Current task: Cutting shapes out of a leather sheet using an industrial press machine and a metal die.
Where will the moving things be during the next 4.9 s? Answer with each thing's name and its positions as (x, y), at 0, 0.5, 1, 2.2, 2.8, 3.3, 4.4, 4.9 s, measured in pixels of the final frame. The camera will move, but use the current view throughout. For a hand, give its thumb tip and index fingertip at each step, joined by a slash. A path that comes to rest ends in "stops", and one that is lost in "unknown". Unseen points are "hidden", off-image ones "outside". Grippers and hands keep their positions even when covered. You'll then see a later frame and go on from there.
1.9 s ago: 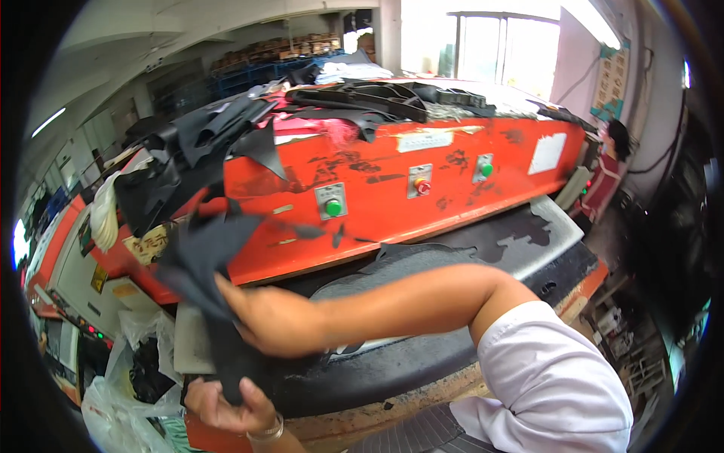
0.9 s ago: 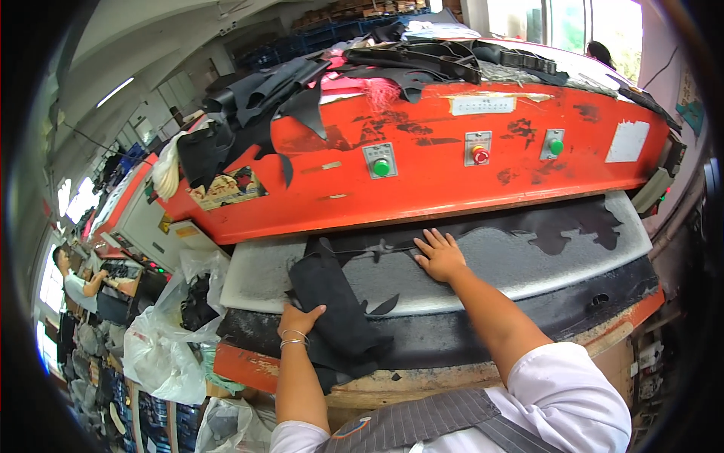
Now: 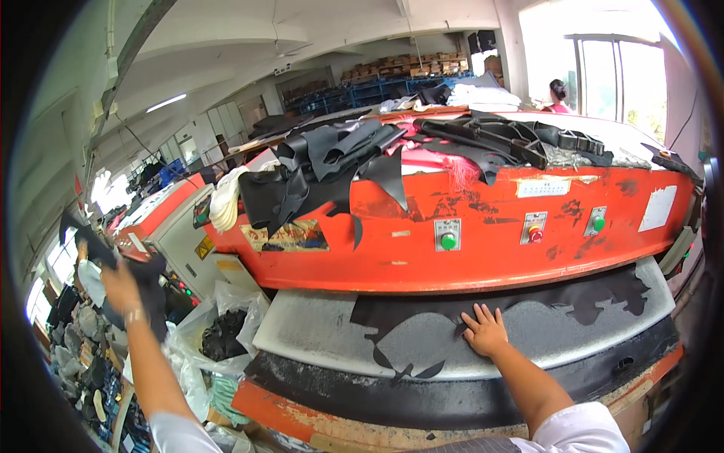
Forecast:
dark leather scrap: (136, 283) (305, 139) (333, 137) (301, 166) stops
large black leather sheet: (486, 301) (486, 301) (486, 301) (506, 288) (546, 309) (541, 303) (484, 318) (484, 318)
curved metal cutting die: (500, 136) (500, 136) (500, 136) (500, 136) hidden hidden (484, 140) (533, 230)
left hand: (128, 252)/(117, 258) (335, 183)/(320, 154) (322, 165)/(322, 153) (361, 296)/(346, 298) (339, 314)/(319, 314) (329, 332)/(320, 332) (397, 359)/(388, 340) (395, 360)/(393, 343)
right hand: (468, 332)/(468, 314) (467, 325)/(469, 307) (469, 311)/(471, 300) (473, 329)/(474, 327) (634, 304)/(646, 302) (643, 276)/(650, 275) (496, 147)/(500, 142) (564, 227)/(556, 222)

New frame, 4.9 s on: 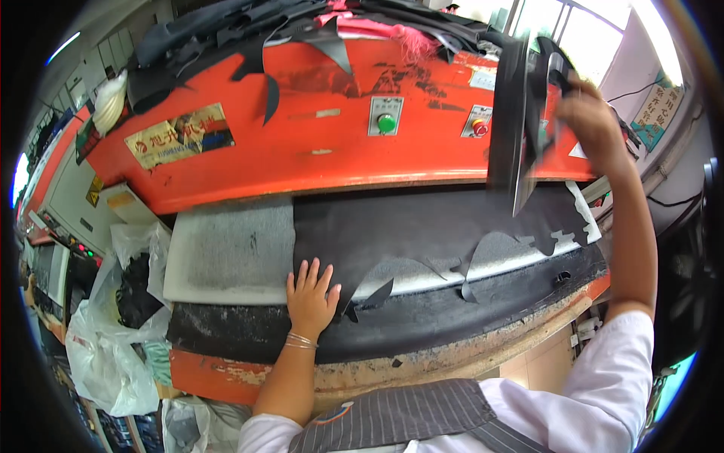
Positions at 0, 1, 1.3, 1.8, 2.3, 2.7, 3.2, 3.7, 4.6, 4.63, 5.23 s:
curved metal cutting die: (529, 119) (470, 316) (464, 331) (345, 244) (348, 236) (351, 235) stops
sliding press table with white cutting board: (396, 294) (396, 294) (396, 294) (396, 294) (396, 294) (396, 294) (396, 294) (396, 294) (402, 235) (402, 236) (392, 291)
left hand: (334, 289)/(327, 267) (312, 244)/(299, 224) (306, 259)/(297, 241) (303, 258)/(297, 241) (304, 253)/(297, 234) (295, 235)/(290, 210) (294, 236)/(288, 209) (323, 241)/(319, 229) (373, 315)/(365, 316) (373, 316)/(366, 316) (357, 305)/(351, 297)
right hand: (561, 123)/(553, 117) (467, 334)/(491, 305) (474, 354)/(491, 308) (388, 258)/(360, 218) (386, 248)/(375, 214) (382, 256)/(394, 231) (384, 258)/(397, 233) (546, 192)/(545, 182) (439, 325)/(438, 300) (435, 324)/(436, 303) (377, 268)/(361, 263)

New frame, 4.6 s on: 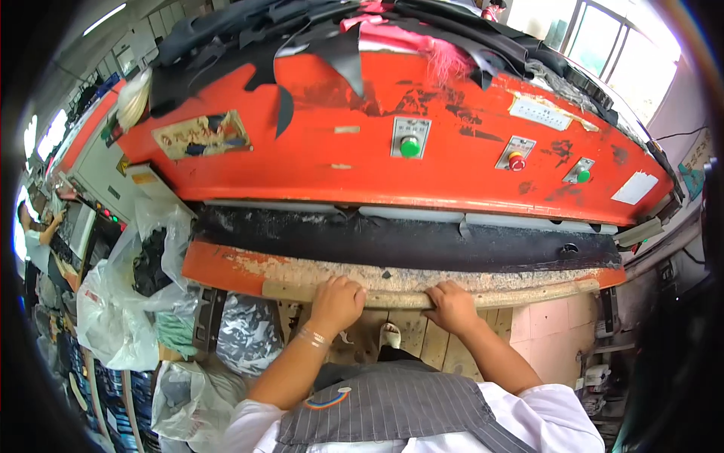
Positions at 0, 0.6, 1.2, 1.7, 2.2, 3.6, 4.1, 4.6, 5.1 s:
curved metal cutting die: (358, 208) (357, 209) (365, 203) (395, 209) (400, 202) hidden hidden (404, 206) (432, 230)
sliding press table with white cutting board: (409, 224) (392, 277) (392, 277) (392, 277) (392, 277) (392, 277) (415, 263) (429, 290) (429, 290)
left hand: (362, 291)/(357, 291) (348, 277)/(346, 270) (331, 266)/(325, 245) (341, 225)/(338, 215) (343, 217)/(339, 215) (372, 318)/(367, 318) (384, 361)/(369, 362) (375, 187)/(373, 180) (388, 245)/(397, 232)
right hand: (425, 314)/(429, 293) (372, 245)/(358, 237) (395, 160)/(394, 154) (425, 200)/(429, 198) (441, 232)/(446, 207) (423, 352)/(425, 313) (416, 377)/(416, 361) (392, 307)/(385, 294) (435, 240)/(425, 236)

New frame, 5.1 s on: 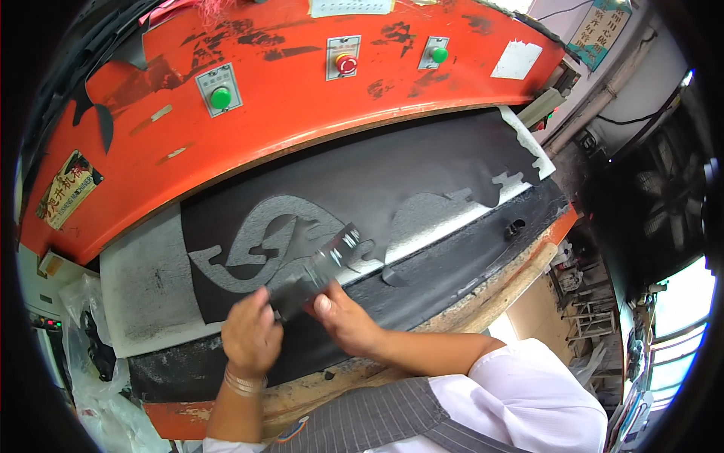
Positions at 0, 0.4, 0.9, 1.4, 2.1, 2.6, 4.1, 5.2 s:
curved metal cutting die: (315, 272) (369, 173) (371, 197) (375, 197) (388, 205) hidden (408, 160) (400, 167)
left hand: (270, 317)/(269, 307) (349, 233)/(325, 207) (342, 241)/(314, 218) (343, 243)/(314, 219) (279, 223)/(275, 214) (311, 226)/(305, 254) (387, 256)/(374, 238) (345, 212)/(340, 208)
right hand: (317, 298)/(314, 267) (389, 241)/(379, 192) (399, 229)/(373, 203) (405, 217)/(405, 195) (514, 118)/(508, 104) (486, 157)/(491, 132) (392, 154)/(384, 147) (440, 180)/(434, 153)

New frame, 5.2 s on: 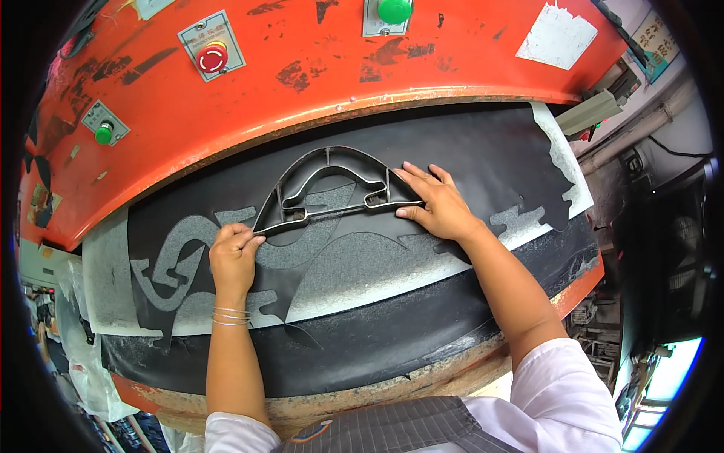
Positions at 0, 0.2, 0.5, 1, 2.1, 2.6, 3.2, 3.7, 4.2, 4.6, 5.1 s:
curved metal cutting die: (334, 190) (333, 187) (329, 196) hidden (342, 198) (342, 200) (578, 271) (479, 204) (475, 200) (475, 204) (496, 197)
sliding press table with white cutting board: (351, 306) (351, 306) (351, 306) (351, 306) (347, 292) (424, 318) stops
left hand: (260, 240)/(254, 234) (259, 237)/(254, 232) (265, 242)/(255, 227) (71, 225)/(84, 236) (332, 367)/(324, 358) (272, 203)/(269, 191) (486, 353)/(512, 361) (433, 249)/(425, 234) (423, 240)/(420, 227) (424, 244)/(422, 233) (147, 229)/(135, 221)
right hand: (399, 212)/(397, 170) (398, 209)/(396, 169) (399, 219)/(401, 173) (433, 81)/(444, 84) (403, 406)/(392, 388) (415, 389)/(395, 365) (542, 322)/(507, 247) (483, 251)/(470, 209) (486, 231)/(493, 202) (489, 228)/(497, 205) (498, 184)/(517, 125)

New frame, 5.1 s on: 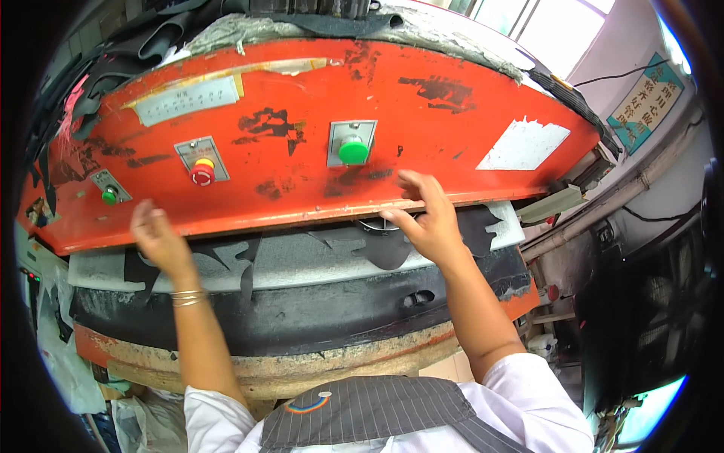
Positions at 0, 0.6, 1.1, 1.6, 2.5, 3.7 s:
curved metal cutting die: (381, 223) hidden hidden (386, 222) (415, 216) (417, 210)
sliding press table with white cutting board: (305, 287) (305, 287) (320, 244) (351, 301) stops
left hand: (154, 209)/(145, 203) (206, 249)/(187, 229) (332, 333)/(325, 330) (379, 285)/(372, 272) (365, 243)/(359, 234) (262, 209)/(254, 202)
right hand: (384, 214)/(401, 172) (354, 299)/(364, 279) (387, 335)/(385, 318) (353, 248)/(349, 247) (436, 202)/(437, 199) (444, 236)/(457, 209)

